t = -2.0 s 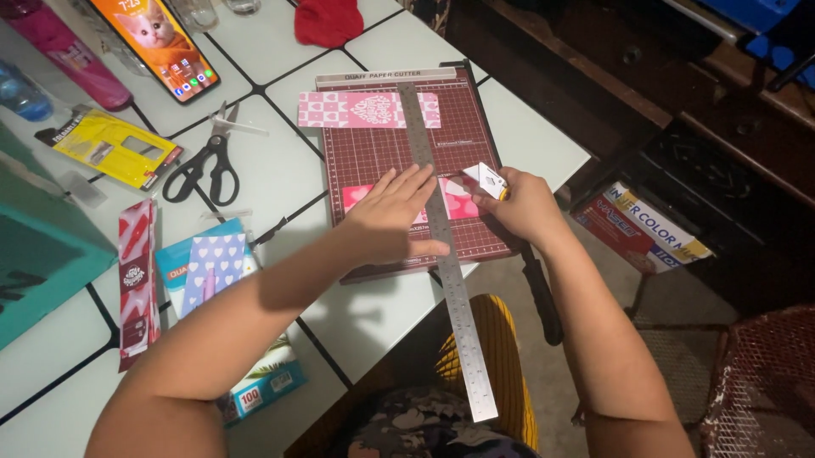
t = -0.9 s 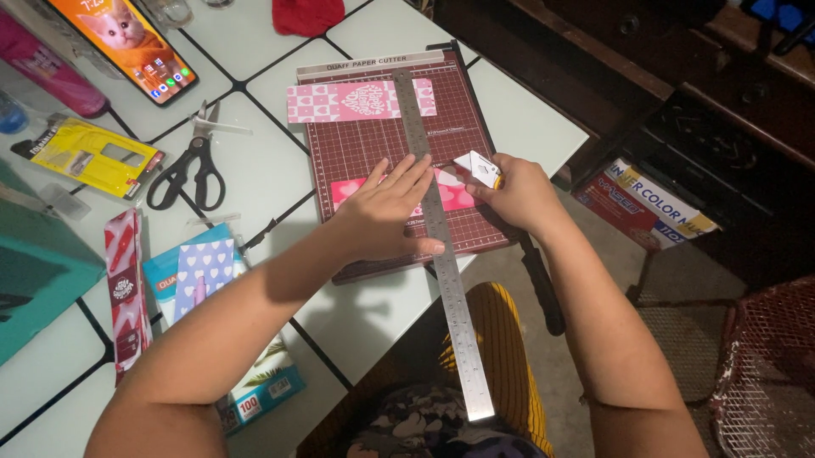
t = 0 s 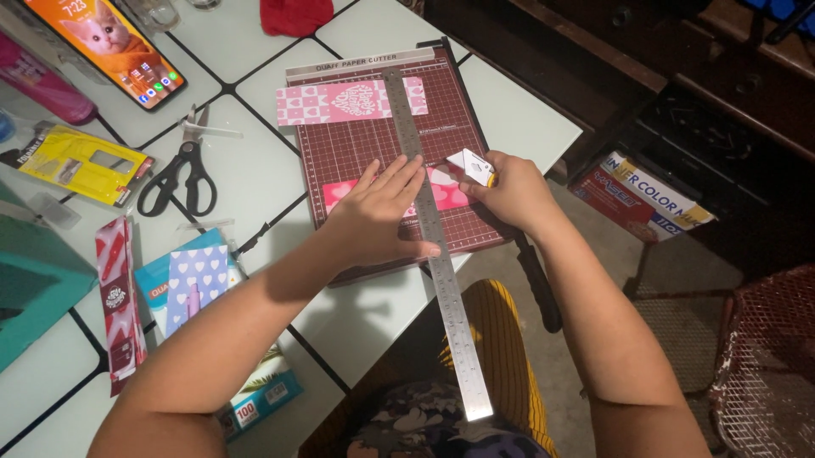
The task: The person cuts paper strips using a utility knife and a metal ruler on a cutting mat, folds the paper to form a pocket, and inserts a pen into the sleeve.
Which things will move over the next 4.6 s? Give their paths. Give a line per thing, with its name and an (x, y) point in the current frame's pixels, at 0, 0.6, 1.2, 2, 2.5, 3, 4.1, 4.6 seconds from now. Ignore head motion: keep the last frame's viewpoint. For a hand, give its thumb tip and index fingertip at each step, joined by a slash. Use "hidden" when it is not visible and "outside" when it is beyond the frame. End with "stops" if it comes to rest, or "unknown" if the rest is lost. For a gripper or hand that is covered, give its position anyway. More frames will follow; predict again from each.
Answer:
yellow utility knife: (486, 176) (488, 175) (488, 176) (488, 178) (490, 177) (490, 177) (485, 221) (482, 215)
left hand: (439, 259)/(422, 174) (439, 258)/(430, 176) (435, 254)/(431, 178) (437, 254)/(437, 190) (437, 255)/(432, 178) stops
right hand: (464, 194)/(480, 167) (464, 193)/(482, 165) (466, 192)/(484, 162) (464, 194)/(483, 165) (463, 192)/(482, 166) (466, 194)/(482, 166) (474, 226)/(467, 196) (473, 219)/(468, 191)

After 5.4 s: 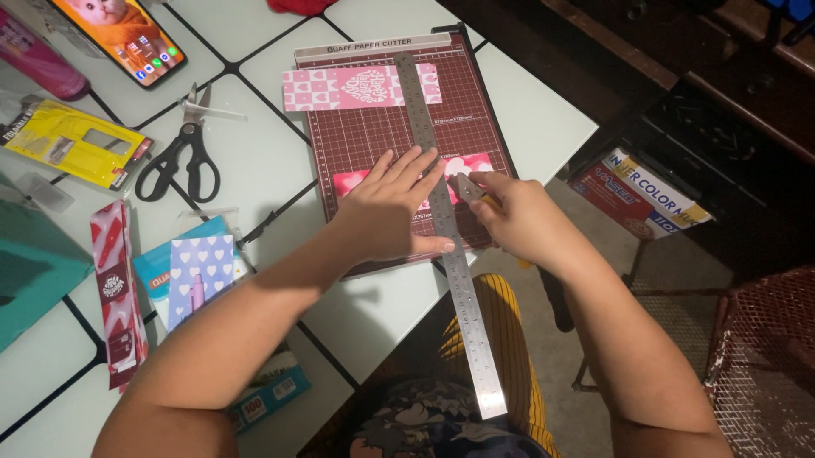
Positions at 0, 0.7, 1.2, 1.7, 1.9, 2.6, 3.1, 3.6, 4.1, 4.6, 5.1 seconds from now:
yellow utility knife: (488, 204) (488, 202) (488, 202) (487, 202) (487, 203) (488, 206) (499, 210) (499, 211) (501, 219) stops
right hand: (480, 203)/(475, 177) (482, 202)/(479, 177) (484, 202)/(478, 174) (479, 203)/(472, 176) (482, 203)/(473, 178) (485, 201)/(473, 177) (495, 191)/(480, 172) (486, 186)/(472, 171) (484, 195)/(471, 180) stops

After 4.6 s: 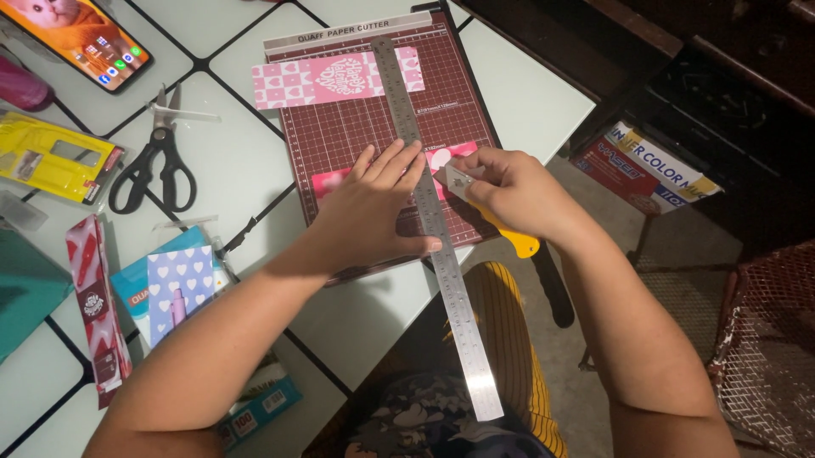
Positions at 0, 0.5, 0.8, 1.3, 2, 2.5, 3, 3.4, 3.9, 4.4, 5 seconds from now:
yellow utility knife: (488, 209) (487, 208) (487, 209) (487, 208) (484, 212) (483, 209) (479, 210) (478, 211) (476, 212) (466, 211) (464, 209)
right hand: (465, 184)/(453, 170) (469, 183)/(456, 169) (463, 183)/(451, 169) (467, 182)/(455, 168) (464, 189)/(452, 173) (463, 185)/(451, 171) (464, 193)/(452, 173) (464, 195)/(453, 173) (463, 192)/(454, 170) (453, 201)/(445, 172) (455, 199)/(448, 168)

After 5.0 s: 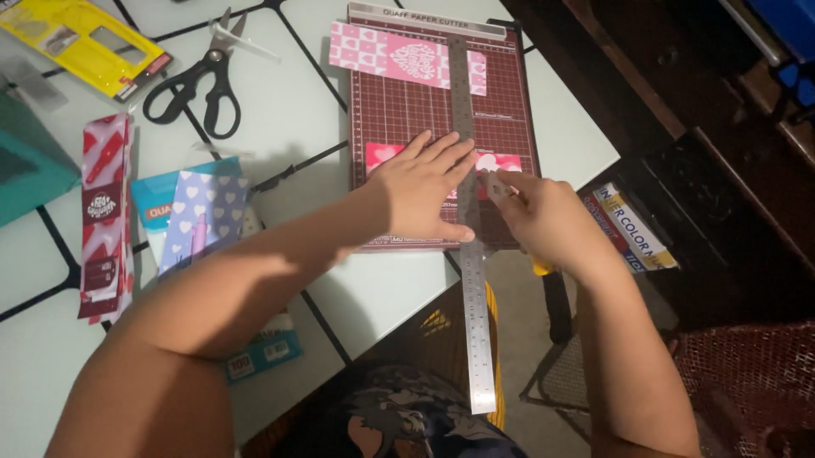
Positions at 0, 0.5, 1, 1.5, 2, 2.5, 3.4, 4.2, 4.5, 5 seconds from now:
yellow utility knife: (509, 214) (522, 212) (504, 215) (501, 209) (495, 209) (491, 214) (485, 215) (487, 221) (530, 207) (535, 195)
long metal ruler: (469, 223) (471, 218) (464, 222) (460, 216) (459, 214) (459, 213) (461, 211) (459, 209) (460, 215) (448, 218)
left hand: (475, 239)/(472, 157) (471, 241)/(474, 157) (467, 240)/(466, 157) (462, 234)/(463, 152) (461, 231)/(461, 151) (458, 229)/(462, 151) (457, 229)/(463, 151) (460, 230)/(463, 149) (466, 230)/(468, 154) (461, 197)/(456, 155)
right hand: (508, 203)/(502, 174) (509, 196)/(495, 174) (500, 207)/(491, 177) (489, 206)/(485, 175) (484, 208)/(488, 175) (484, 212)/(488, 179) (481, 218)/(485, 182) (481, 226)/(486, 190) (529, 182)/(527, 158) (542, 173)/(536, 150)

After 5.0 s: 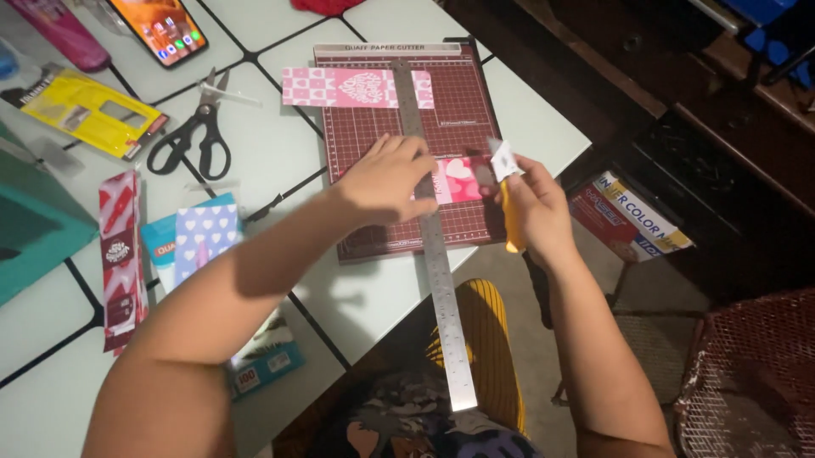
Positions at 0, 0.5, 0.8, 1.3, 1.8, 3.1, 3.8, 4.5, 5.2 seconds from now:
yellow utility knife: (509, 197) (542, 180) (552, 178) (577, 191) (594, 176) (473, 262) (524, 264) (449, 283) (443, 298)
long metal ruler: (430, 229) (433, 226) (433, 226) (433, 226) (433, 226) (419, 235) (460, 215) (395, 227) (394, 235)
red-pink heart-print paper strip: (418, 182) (439, 183) (446, 175) (494, 150) (518, 132) (339, 165) (383, 185) (370, 189) (364, 188)
left hand: (440, 208)/(433, 171) (462, 207)/(452, 159) (472, 197)/(469, 145) (510, 168)/(537, 123) (538, 108)/(531, 69) (313, 165)/(256, 91) (327, 198)/(331, 181) (390, 218)/(370, 158) (393, 237)/(371, 155)
right hand: (510, 176)/(503, 157) (528, 169)/(536, 151) (539, 162)/(545, 145) (575, 166)/(575, 155) (552, 151)/(589, 152) (441, 281)/(461, 274) (486, 279)/(505, 280) (416, 285)/(439, 288) (408, 292)/(426, 295)

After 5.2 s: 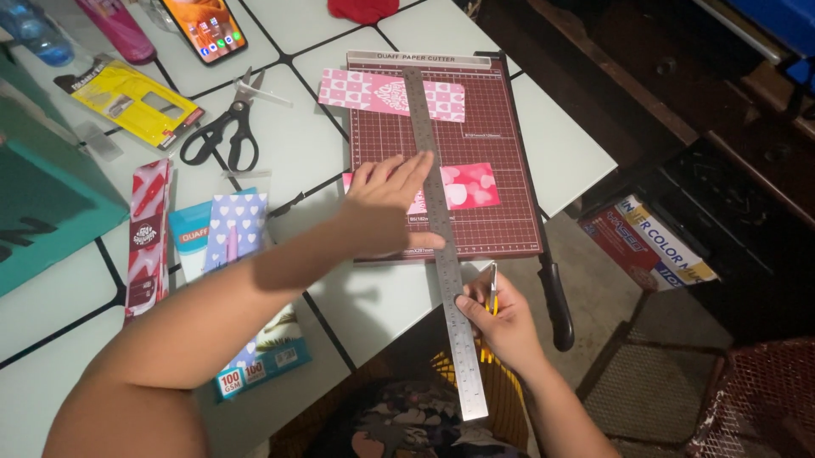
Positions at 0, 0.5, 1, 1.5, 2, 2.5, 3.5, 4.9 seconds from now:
yellow utility knife: (490, 307) (488, 302) (497, 226) (499, 228) (499, 228) (497, 232) (500, 234) (525, 196)
left hand: (447, 241)/(430, 157) (438, 232)/(421, 162) (439, 227)/(422, 168) (440, 228)/(424, 168) (441, 231)/(424, 169) (441, 234)/(425, 170) (444, 234)/(441, 179) (451, 234)/(443, 177)
right hand: (455, 298)/(474, 302) (460, 288)/(473, 291) (479, 239)/(481, 201) (479, 242)/(476, 200) (479, 242)/(478, 202) (477, 249)/(476, 214) (481, 246)/(480, 211) (519, 191)/(513, 166)

